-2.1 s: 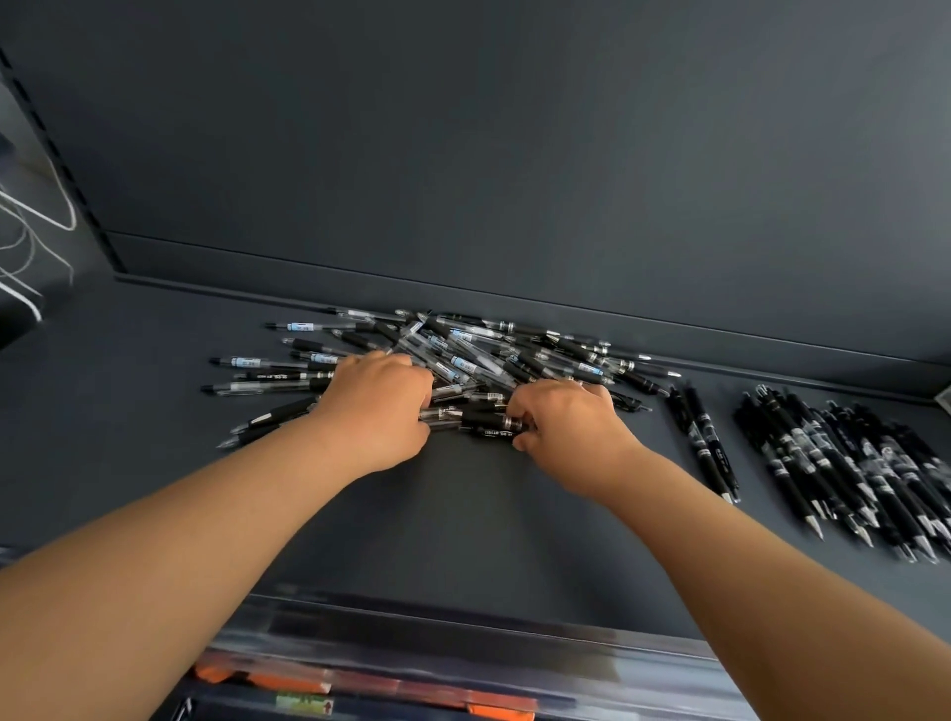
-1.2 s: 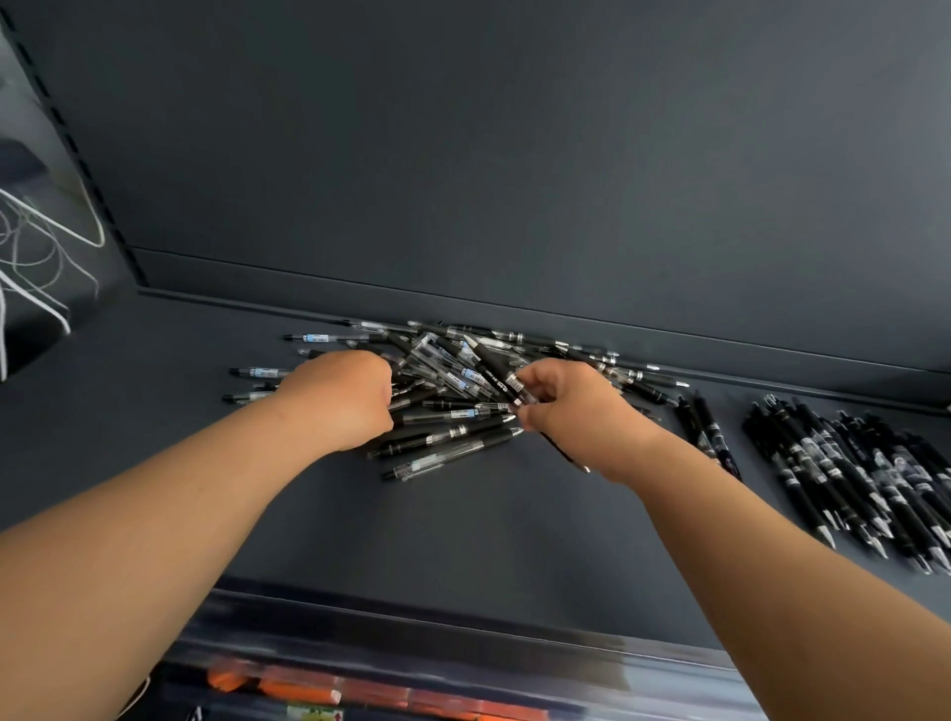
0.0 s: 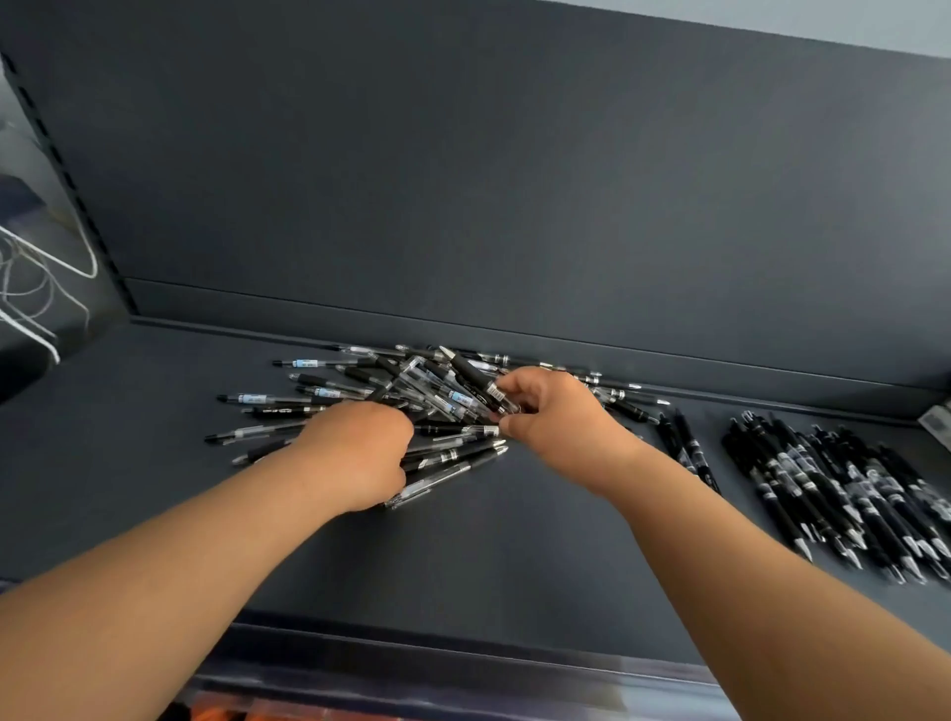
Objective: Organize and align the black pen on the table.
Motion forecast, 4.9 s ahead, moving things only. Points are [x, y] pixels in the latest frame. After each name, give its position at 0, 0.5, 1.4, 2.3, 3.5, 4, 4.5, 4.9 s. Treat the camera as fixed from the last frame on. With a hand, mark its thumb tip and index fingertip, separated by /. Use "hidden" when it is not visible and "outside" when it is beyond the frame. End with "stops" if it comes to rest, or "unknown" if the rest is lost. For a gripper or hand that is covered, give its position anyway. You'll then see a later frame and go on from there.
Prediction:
black pen with silver bands: [502, 401] [593, 402] [722, 465] hidden hidden hidden hidden hidden
black pen with silver bands: [349, 443] [554, 393] [738, 466] hidden hidden hidden hidden hidden
bunch of black pens: hidden hidden hidden [594, 402] [573, 415] [596, 412] [591, 425] [584, 429]
left hand: [392, 462]/[390, 462] [529, 375]/[539, 367] [567, 414]/[560, 384] [555, 374]/[558, 353] [500, 399]/[522, 403] [535, 425]/[554, 400] [521, 422]/[532, 410] [500, 395]/[506, 393]
right hand: [498, 418]/[485, 390] [577, 414]/[557, 389] [705, 439]/[706, 412] [627, 411]/[616, 393] [589, 442]/[583, 428] [601, 441]/[596, 419] [599, 442]/[598, 423] [591, 454]/[587, 425]

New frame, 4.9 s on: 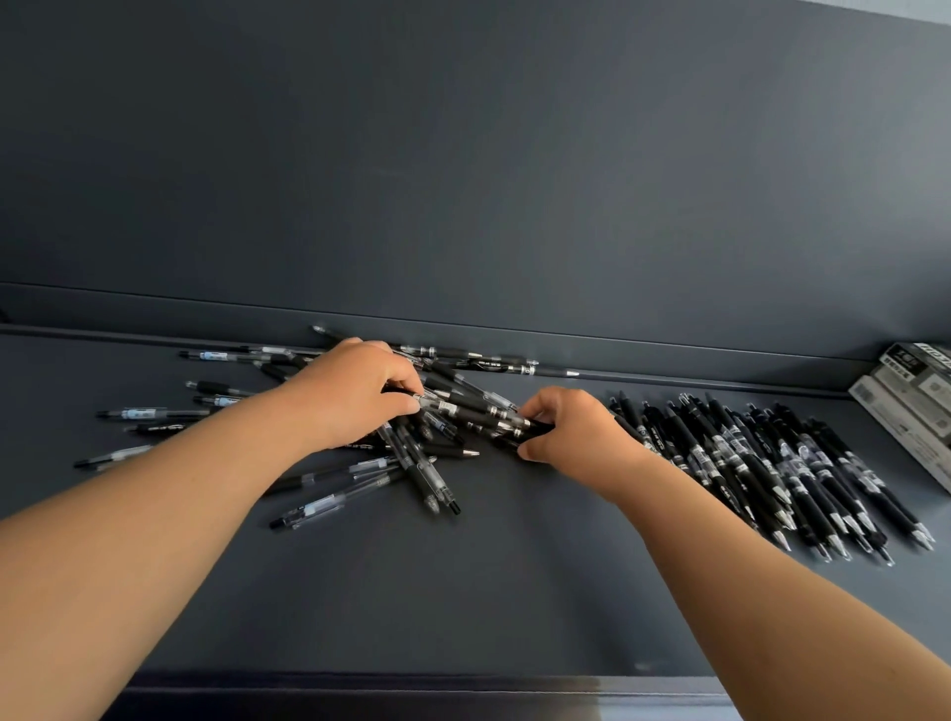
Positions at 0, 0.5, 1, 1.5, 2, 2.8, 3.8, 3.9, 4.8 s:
bunch of black pens: [513, 424] [600, 402] [790, 422] [756, 449] hidden hidden hidden hidden hidden
black pen with silver tip: [423, 401] [516, 397] [674, 403] [677, 380] [610, 379] [680, 420] [728, 446] stops
clear pen with black grip: hidden hidden hidden hidden hidden hidden [406, 457] [406, 459] [426, 441]
left hand: [418, 395]/[426, 392] [485, 390]/[490, 391] [628, 402]/[650, 408] [626, 419]/[653, 404] [559, 428]/[560, 389] [509, 411]/[506, 395] [362, 401]/[381, 385] [366, 409]/[392, 396] [391, 416]/[407, 403]
right hand: [520, 450]/[517, 419] [590, 428]/[588, 408] [781, 445]/[778, 424] [801, 467]/[764, 429] [660, 407]/[641, 392] [662, 397]/[671, 409] [480, 412]/[480, 396] [479, 418]/[474, 403] [481, 426]/[488, 419]

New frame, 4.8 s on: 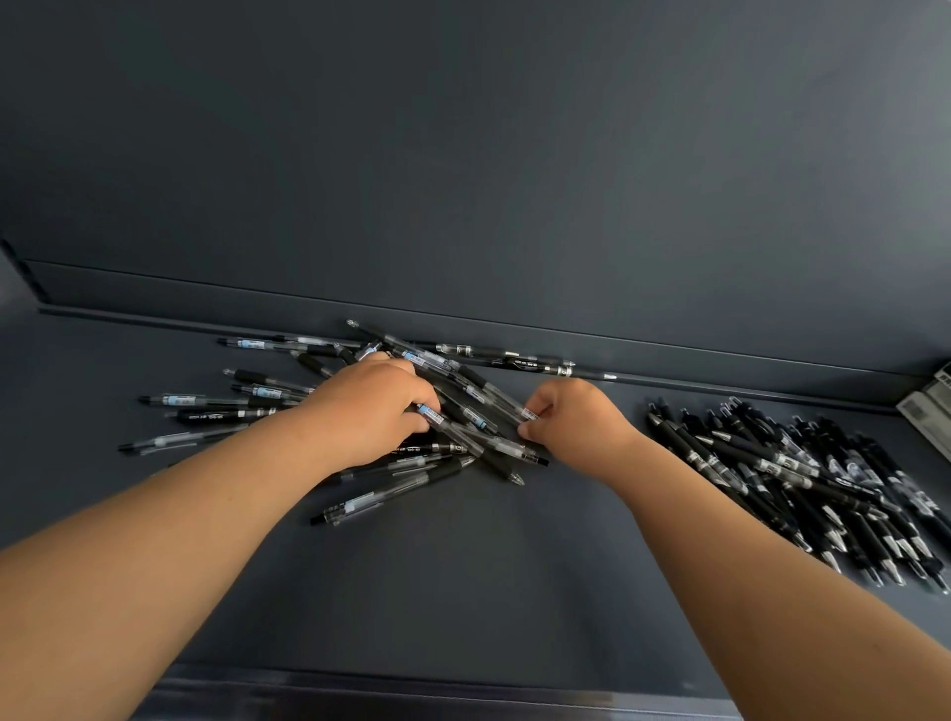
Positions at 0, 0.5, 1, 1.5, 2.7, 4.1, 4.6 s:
pair of clear pens: [490, 397] [520, 371] [399, 314] [241, 307] [47, 382] [36, 394] [36, 394]
clear pen with black grip: [464, 440] [454, 380] [396, 295] [259, 305] [84, 389] [80, 384] hidden
clear pen with blue label: hidden hidden hidden hidden [192, 401] [276, 396] [97, 420]
left hand: [430, 413]/[445, 400] [406, 381]/[421, 387] [380, 344]/[398, 355] [249, 350]/[265, 354] [104, 392]/[72, 344] [60, 403]/[65, 411] [7, 377]/[18, 386]
right hand: [519, 428]/[525, 420] [528, 402]/[528, 402] [387, 350]/[379, 342] [257, 353]/[252, 350] [219, 393]/[219, 360] [288, 384]/[275, 384] [130, 399]/[109, 403]

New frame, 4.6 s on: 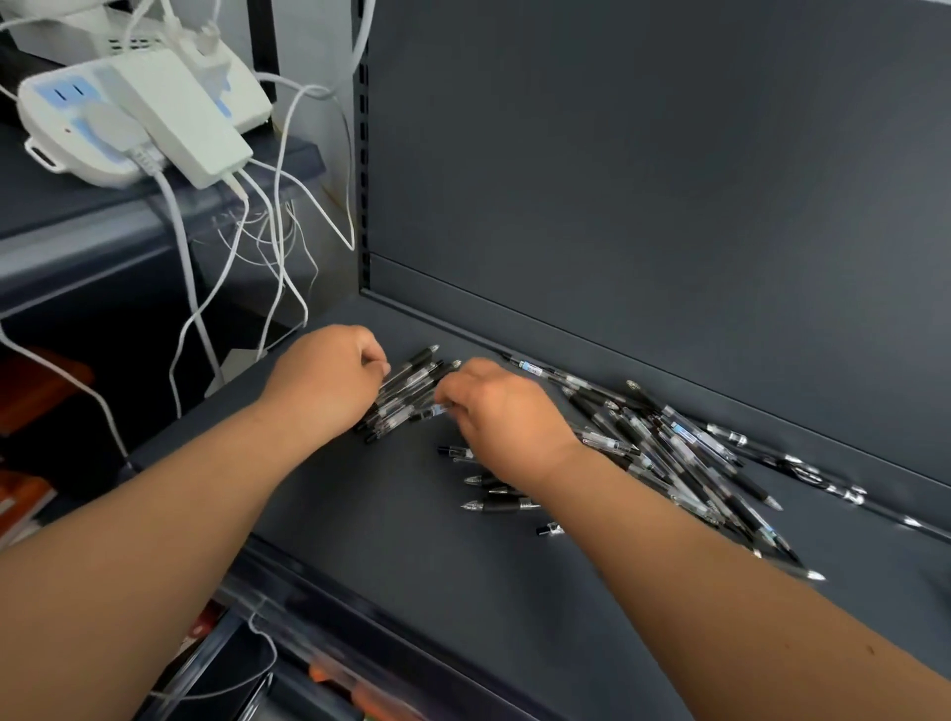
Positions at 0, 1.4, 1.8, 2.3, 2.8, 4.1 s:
clear pen with blue label: [553, 375] [620, 389] [659, 416] [653, 413] [475, 404] hidden
clear pen with blue label: hidden hidden [570, 476] [551, 440] [418, 375] hidden
left hand: [381, 359]/[388, 368] [578, 435]/[579, 437] [558, 471]/[564, 467] [570, 440]/[560, 446] [430, 368]/[419, 379] [490, 453]/[493, 452]
right hand: [460, 404]/[439, 400] [649, 404]/[638, 402] [693, 451]/[675, 433] [666, 448]/[657, 455] [443, 409]/[466, 412] [567, 473]/[566, 455]

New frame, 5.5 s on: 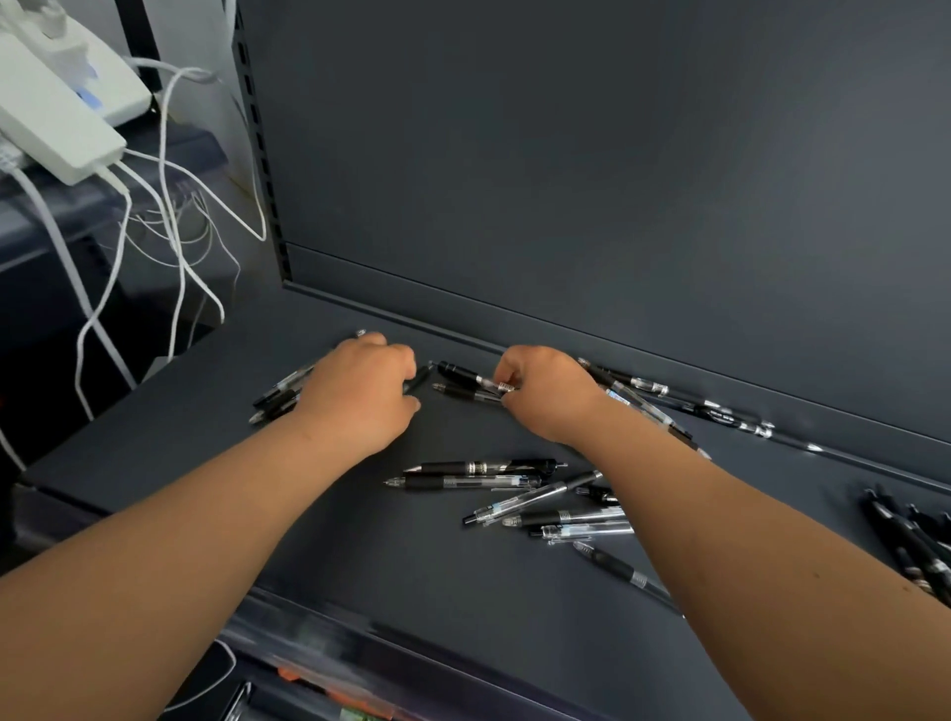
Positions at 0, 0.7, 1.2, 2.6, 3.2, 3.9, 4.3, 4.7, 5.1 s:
clear pen with blue label: [636, 577] [636, 577] [636, 577] [636, 577] [636, 577] [636, 577] [676, 562] [636, 467] [613, 447]
black pen with white lettering: [493, 387] [587, 372] [572, 359] [587, 393] [609, 452] [640, 551] [672, 545] [675, 423] [665, 415]
small bunch of clear pens: hidden [520, 388] [503, 367] [383, 376] [366, 393] stops
black pen with silver bands: [483, 467] [483, 467] [483, 467] [483, 467] [507, 454] [521, 462] [519, 439] [611, 425] [630, 417]
left hand: [421, 389]/[412, 367] [494, 388]/[504, 377] [477, 363]/[480, 359] [394, 388]/[381, 363] [508, 469]/[502, 443] [502, 462]/[519, 459] [507, 454]/[512, 435] [593, 450]/[615, 438] [625, 441]/[641, 426]
right hand: [513, 394]/[495, 380] [588, 387]/[585, 375] [576, 379]/[573, 368] [595, 418]/[590, 403] [620, 472]/[612, 452] [640, 573]/[631, 542] [675, 568]/[666, 541] [648, 455]/[645, 429] [637, 446]/[630, 415]

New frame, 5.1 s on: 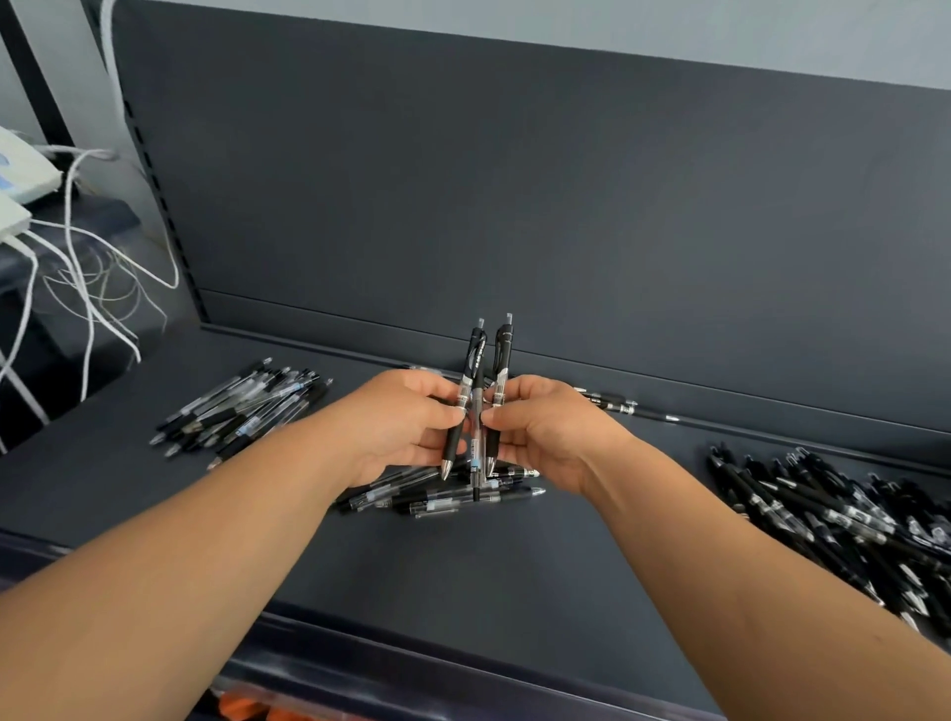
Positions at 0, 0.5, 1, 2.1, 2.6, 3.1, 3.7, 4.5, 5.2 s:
clear pen with blue label: [477, 431] [487, 446] [290, 379] hidden hidden hidden hidden hidden hidden
black pen with white lettering: [499, 394] [505, 392] [473, 375] [461, 395] [715, 456] [746, 495] hidden hidden hidden
black pen with silver bands: [464, 397] [502, 388] [461, 377] [454, 398] [714, 467] [752, 509] hidden hidden hidden
clear pens with black grips: hidden hidden [398, 481] [398, 481] [398, 481] [398, 481] [398, 481] [406, 453] [403, 433]
black pen with white lettering: [494, 473] [494, 473] [494, 473] [494, 473] [494, 473] [494, 473] [494, 473] [517, 471] [517, 443]
left hand: [460, 417]/[475, 404] [500, 434]/[490, 419] [299, 372]/[299, 364] [342, 387]/[329, 371] [567, 438]/[564, 394] [593, 449]/[588, 406] [428, 443]/[421, 402] [404, 454]/[408, 461] [412, 432]/[415, 430]
right hand: [477, 421]/[473, 398] [488, 402]/[478, 403] [453, 365]/[450, 370] [461, 408]/[446, 383] [739, 471]/[712, 435] [740, 488]/[745, 456] [490, 474]/[479, 427] [514, 474]/[488, 450] [506, 420]/[485, 403]

